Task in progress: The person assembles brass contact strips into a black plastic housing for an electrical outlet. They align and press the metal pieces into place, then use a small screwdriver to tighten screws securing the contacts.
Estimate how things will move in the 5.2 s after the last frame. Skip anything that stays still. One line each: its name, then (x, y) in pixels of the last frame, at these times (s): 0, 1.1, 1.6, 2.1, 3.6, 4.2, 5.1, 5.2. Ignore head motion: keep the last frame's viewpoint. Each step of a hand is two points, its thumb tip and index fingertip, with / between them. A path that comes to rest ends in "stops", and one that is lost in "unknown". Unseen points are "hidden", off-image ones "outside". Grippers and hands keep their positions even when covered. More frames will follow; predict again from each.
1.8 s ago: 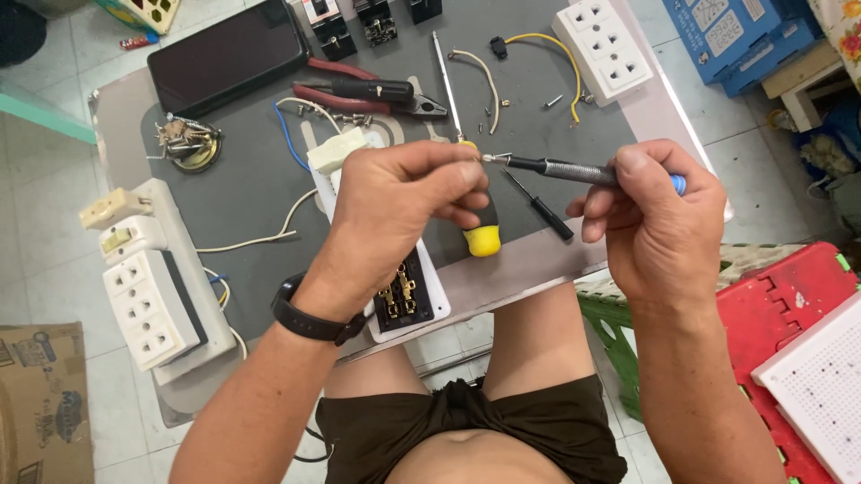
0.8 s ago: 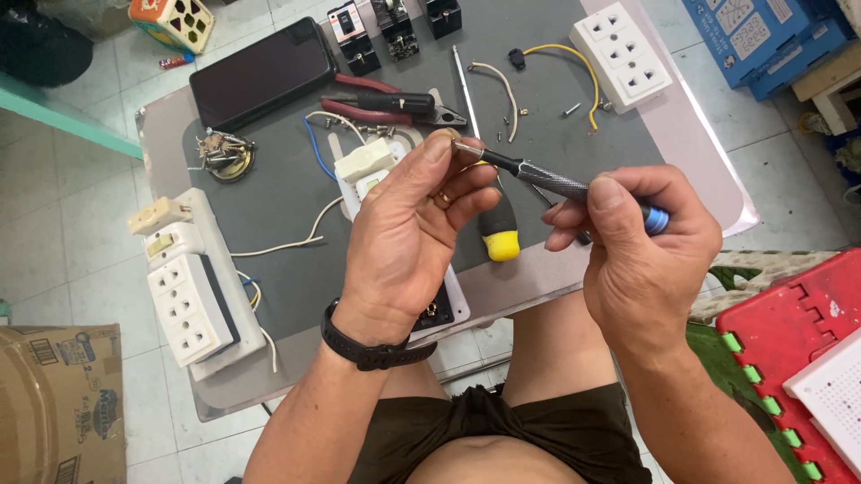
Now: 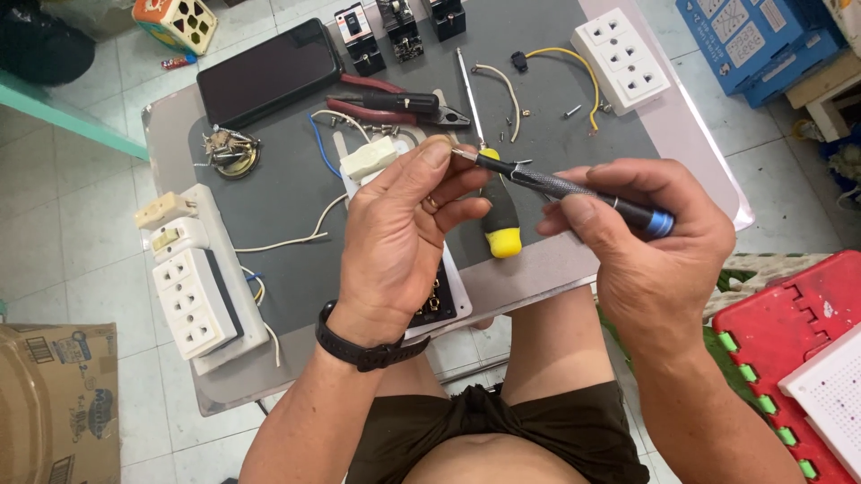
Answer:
black precision screwdriver with blue cap: (568, 190) (453, 225) (432, 227) (412, 229) (391, 227) (395, 225) (382, 236) (382, 236)
black outlet housing with brass contacts: (437, 294) (392, 267) stops
small silver screw: (453, 151) (384, 245) (378, 246) (371, 246) hidden hidden hidden hidden
left hand: (439, 152)/(459, 146) (425, 324)/(404, 282) (429, 306)/(403, 269) (427, 305)/(405, 268) (425, 306)/(405, 270) (428, 307)/(408, 270) (422, 309)/(406, 273) (421, 309)/(406, 273)
right hand: (567, 192)/(588, 179) (443, 228)/(436, 195) unknown

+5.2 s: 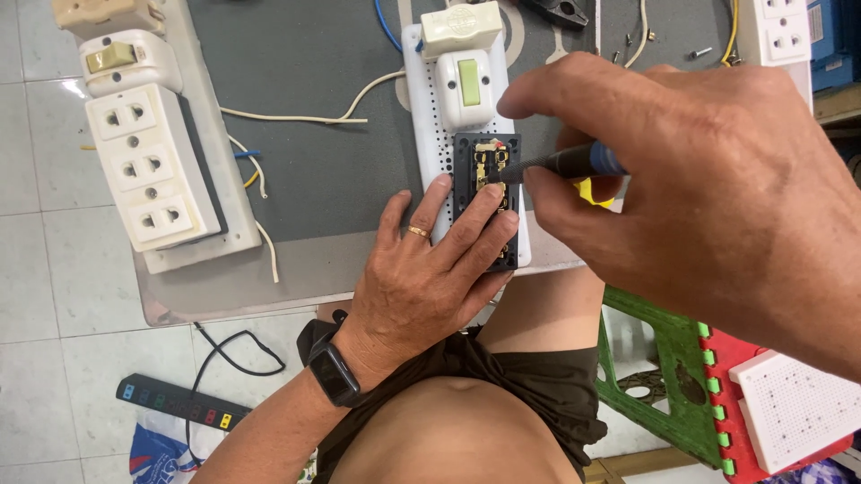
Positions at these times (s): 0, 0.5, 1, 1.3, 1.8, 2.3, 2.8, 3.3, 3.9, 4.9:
black precision screwdriver with blue cap: (560, 164) (535, 152) (542, 149) (529, 160) (531, 153) (772, 131) (788, 68) (762, 67) (777, 68) (624, 219)
black outlet housing with brass contacts: (487, 199) (486, 200) (487, 201) (487, 202) (488, 201) (497, 201) (507, 202) (503, 198) (504, 197) (487, 194)
small silver screw: hidden hidden hidden hidden hidden hidden (699, 33) (676, 35) (677, 30) (493, 219)
left hand: (510, 263)/(510, 216) (510, 260)/(510, 216) (512, 263)/(510, 216) (512, 265)/(502, 220) (516, 266)/(509, 217) (529, 270)/(521, 215) (515, 272)/(486, 222) (513, 270)/(478, 221) (513, 266)/(473, 220) (495, 271)/(489, 239)
right hand: (546, 156)/(517, 111) (529, 159)/(484, 96) (496, 159)/(478, 65) (500, 173)/(465, 68) (516, 153)/(473, 75) (744, 83)/(780, 80) (833, 56)/outside (799, 53)/(857, 17) (829, 51)/outside (633, 196)/(678, 134)

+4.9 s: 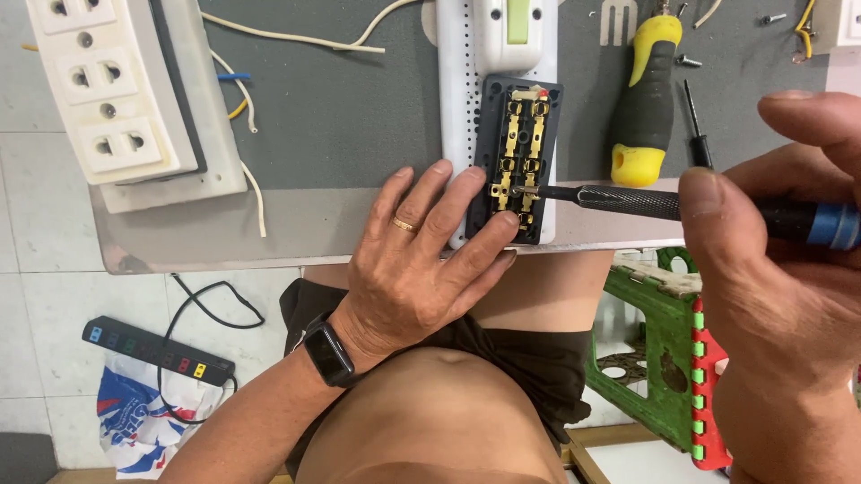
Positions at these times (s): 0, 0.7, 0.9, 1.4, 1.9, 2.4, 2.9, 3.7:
black precision screwdriver with blue cap: (679, 207) (650, 220) (646, 217) (647, 214) (641, 222) (643, 216) (649, 221) (649, 223)
right hand: (698, 180)/(770, 108) (646, 197)/(731, 136) (639, 190)/(718, 134) (643, 191)/(722, 137) (642, 200)/(718, 156) (662, 188)/(719, 148) (709, 198)/(739, 165) (681, 196)/(741, 161)

